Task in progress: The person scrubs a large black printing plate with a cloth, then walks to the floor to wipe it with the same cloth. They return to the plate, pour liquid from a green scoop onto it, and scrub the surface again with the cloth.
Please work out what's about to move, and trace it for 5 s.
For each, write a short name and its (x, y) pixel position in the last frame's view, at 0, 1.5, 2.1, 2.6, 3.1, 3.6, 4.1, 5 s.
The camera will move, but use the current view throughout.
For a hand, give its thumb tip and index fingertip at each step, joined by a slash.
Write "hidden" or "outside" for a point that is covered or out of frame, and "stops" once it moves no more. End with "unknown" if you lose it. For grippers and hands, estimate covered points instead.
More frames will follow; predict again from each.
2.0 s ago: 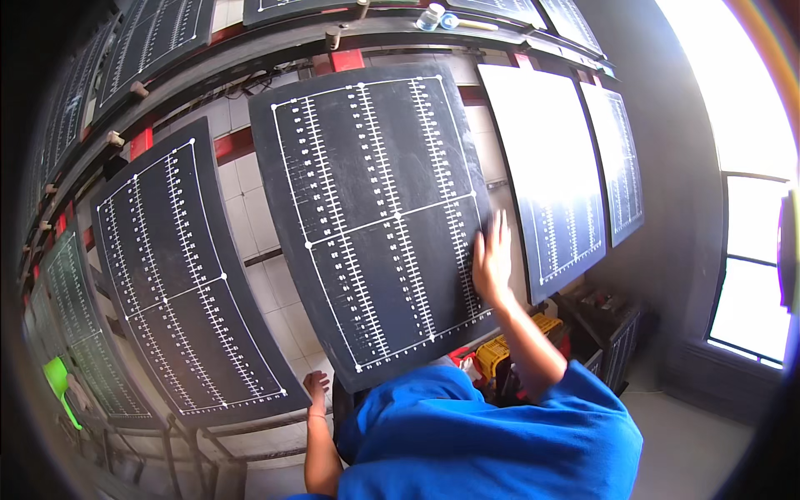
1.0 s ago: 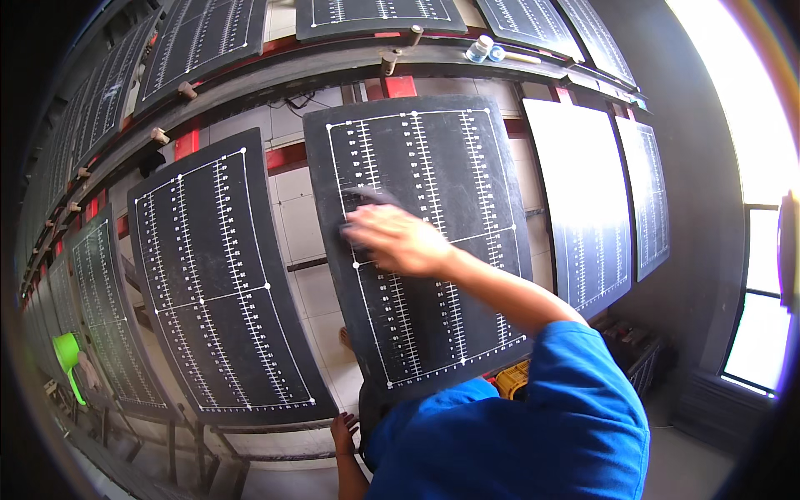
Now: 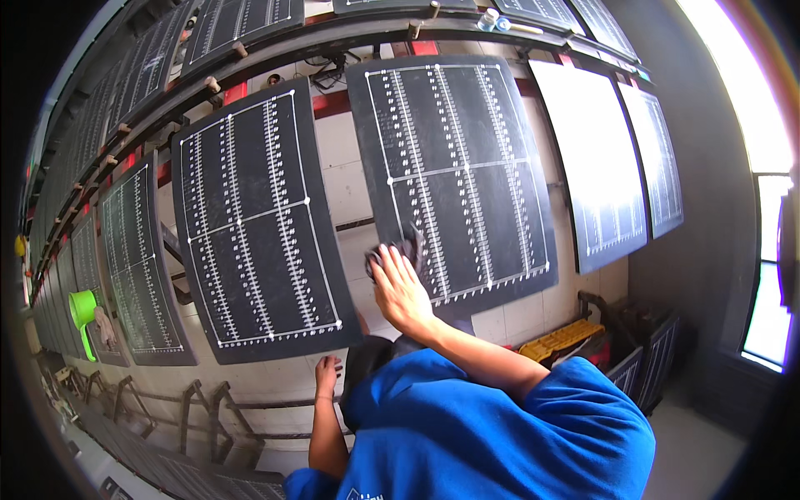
small dark wiping cloth: (394, 256) (433, 216) (566, 298) (475, 216) (529, 371) (538, 328) (418, 300) (404, 211)
left hand: (331, 355)/(336, 357) (288, 348)/(293, 348) (298, 334)/(301, 329) (291, 349)/(294, 349) (312, 335)/(314, 334) (309, 318)/(318, 318) (306, 338)/(315, 339) (325, 349)/(331, 352)
right hand: (380, 287)/(375, 259) (428, 220)/(441, 201) (576, 292)/(570, 290) (456, 220)/(470, 203) (538, 362)/(535, 369) (536, 315)/(536, 311) (418, 309)/(419, 287) (567, 361)/(568, 361)

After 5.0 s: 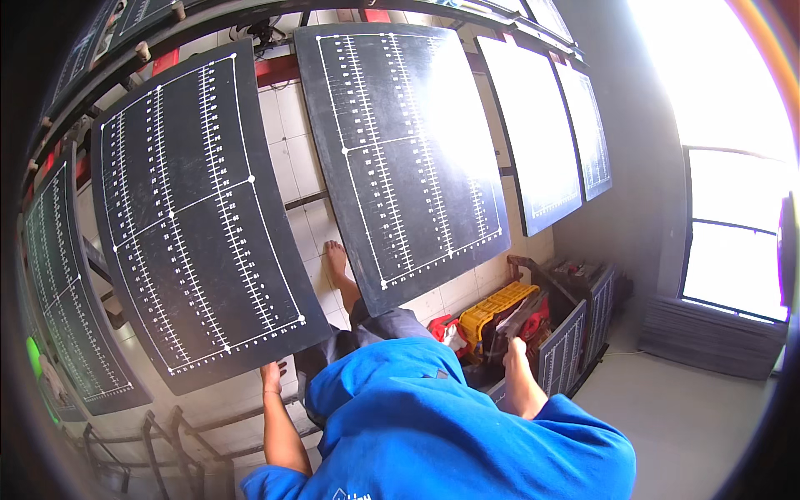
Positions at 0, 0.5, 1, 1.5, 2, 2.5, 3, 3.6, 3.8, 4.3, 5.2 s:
small dark wiping cloth: (362, 185) (353, 129) (491, 164) (379, 377) (352, 331) (200, 346) (177, 354) (185, 362) (134, 251) (125, 218) (242, 347)
left hand: (271, 348)/(276, 350) (269, 344)/(274, 344) (249, 381)/(254, 382) (176, 363)/(182, 364) (182, 377)/(190, 378) (181, 409)/(187, 406) (192, 412)/(197, 409) (206, 417)/(214, 415) (198, 396)/(207, 392) (209, 407)/(217, 405) (202, 393)/(211, 391)
right hand: (515, 325)/(516, 325) (353, 147)/(341, 122) (490, 163)/(501, 157) (376, 363)/(376, 366) (351, 330)/(370, 306) (212, 361)/(189, 341) (183, 367)/(163, 347) (191, 375)/(169, 359) (142, 272)/(127, 253) (137, 239)/(116, 216) (248, 361)/(230, 337)

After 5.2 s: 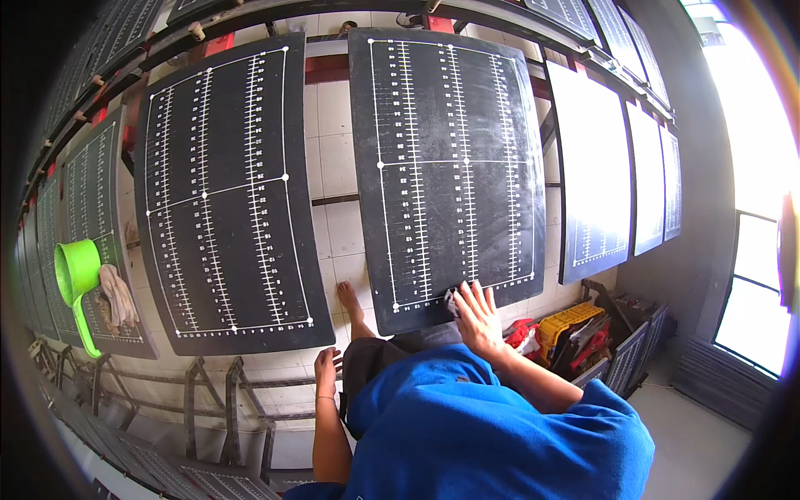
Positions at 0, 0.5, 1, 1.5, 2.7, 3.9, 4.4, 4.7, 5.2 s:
small dark wiping cloth: (461, 300) (478, 74) (504, 122) (516, 279) (427, 55) (356, 156) (381, 48) (378, 334) (355, 366)
left hand: (328, 349)/(336, 349) (320, 368)/(325, 370) (339, 354)/(345, 355) (334, 344)/(338, 345) (324, 380)/(333, 378) (307, 377)/(322, 375) (315, 396)/(330, 396) (308, 373)/(322, 372) (277, 370)/(288, 372)
right hand: (458, 314)/(455, 289) (469, 81)/(481, 62) (495, 122)/(507, 101) (508, 293)/(521, 267) (424, 70)/(425, 46) (368, 172)/(348, 149) (375, 56)/(375, 41) (386, 348)/(370, 341) (369, 367)/(351, 358)

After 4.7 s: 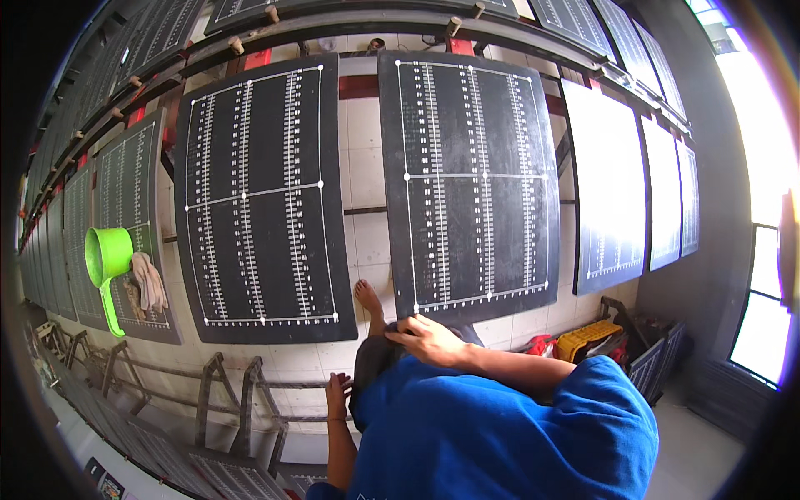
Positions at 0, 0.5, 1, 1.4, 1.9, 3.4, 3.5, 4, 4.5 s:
small dark wiping cloth: (400, 331) (377, 362) (392, 328) (423, 302) (518, 322) (463, 221) (505, 227) (532, 361) (512, 282)
left hand: (331, 372)/(345, 373) (301, 369)/(312, 371) (293, 358)/(300, 360) (291, 348)/(294, 351) (287, 346)/(297, 350) (323, 341)/(328, 344) (320, 344)/(325, 348) (338, 316)/(342, 317) (327, 324)/(335, 327)
right hand: (407, 345)/(392, 338) (390, 363)/(374, 354) (399, 339)/(395, 332) (435, 315)/(429, 300) (519, 326)/(523, 318) (445, 226)/(451, 202) (493, 230)/(504, 210) (535, 355)/(534, 352) (502, 289)/(507, 274)

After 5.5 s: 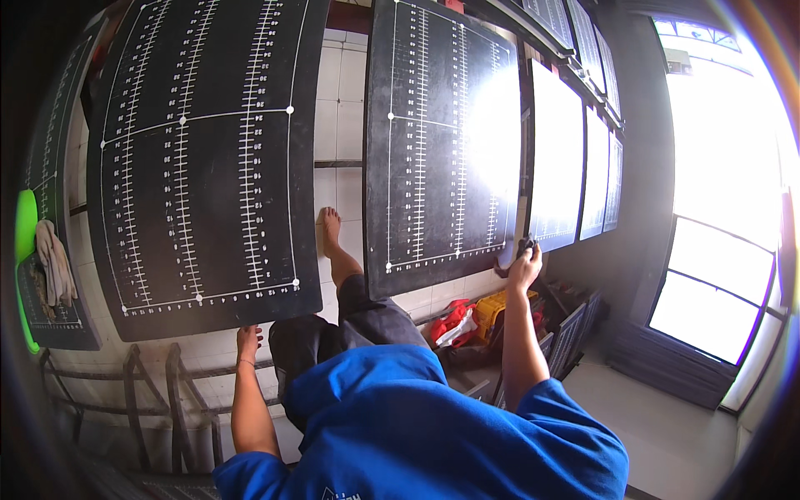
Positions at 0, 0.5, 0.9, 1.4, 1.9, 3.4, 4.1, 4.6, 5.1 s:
small dark wiping cloth: (520, 254) (455, 101) (517, 192) (498, 234) (510, 95) (450, 289) (318, 195) (354, 136) (382, 82)
left hand: (252, 317)/(257, 322) (259, 300)/(262, 303) (264, 309)/(266, 311) (249, 283)/(252, 285) (218, 318)/(221, 318) (169, 316)/(178, 321) (179, 311)/(185, 311) (188, 347)/(197, 347) (193, 355)/(201, 354)
right hand: (525, 243)/(523, 236) (434, 107)/(439, 82) (515, 191)/(519, 184) (484, 247)/(491, 230) (503, 101)/(509, 91) (467, 279)/(466, 271) (354, 209)/(364, 181) (380, 145)/(380, 121) (402, 103)/(408, 71)

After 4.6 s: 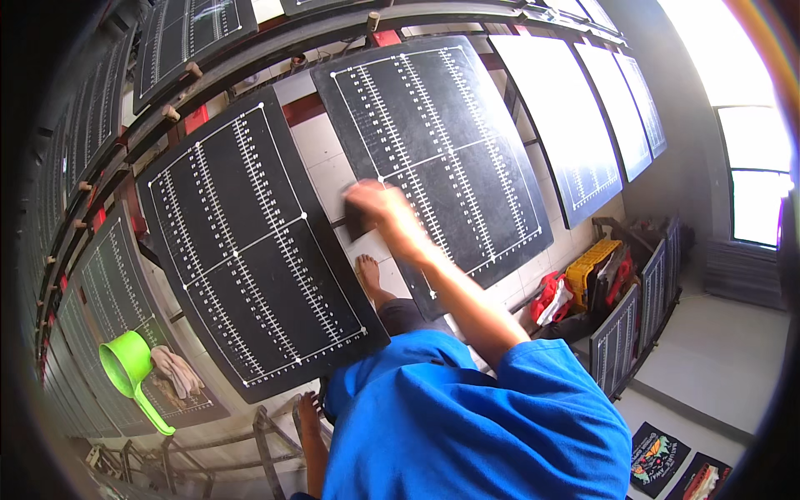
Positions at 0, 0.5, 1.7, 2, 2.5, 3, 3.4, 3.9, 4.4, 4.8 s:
small dark wiping cloth: (359, 209) (357, 157) (331, 87) (391, 204) (403, 336) (256, 363) (263, 364) (254, 359) (150, 158) (255, 380)
left hand: (307, 396)/(314, 393) (311, 400)/(318, 398) (311, 396)/(317, 397) (287, 387)/(292, 387) (232, 408)/(239, 406) (253, 429)/(255, 425) (252, 421)/(252, 416) (253, 396)/(261, 395) (268, 408)/(275, 405) (267, 396)/(275, 395)
right hand: (382, 205)/(372, 188) (383, 162)/(371, 136) (334, 112)/(321, 95) (392, 228)/(379, 208) (406, 336)/(424, 319) (272, 375)/(259, 365) (278, 374)/(264, 360) (262, 374)/(248, 356) (145, 176)/(144, 153) (260, 394)/(243, 374)

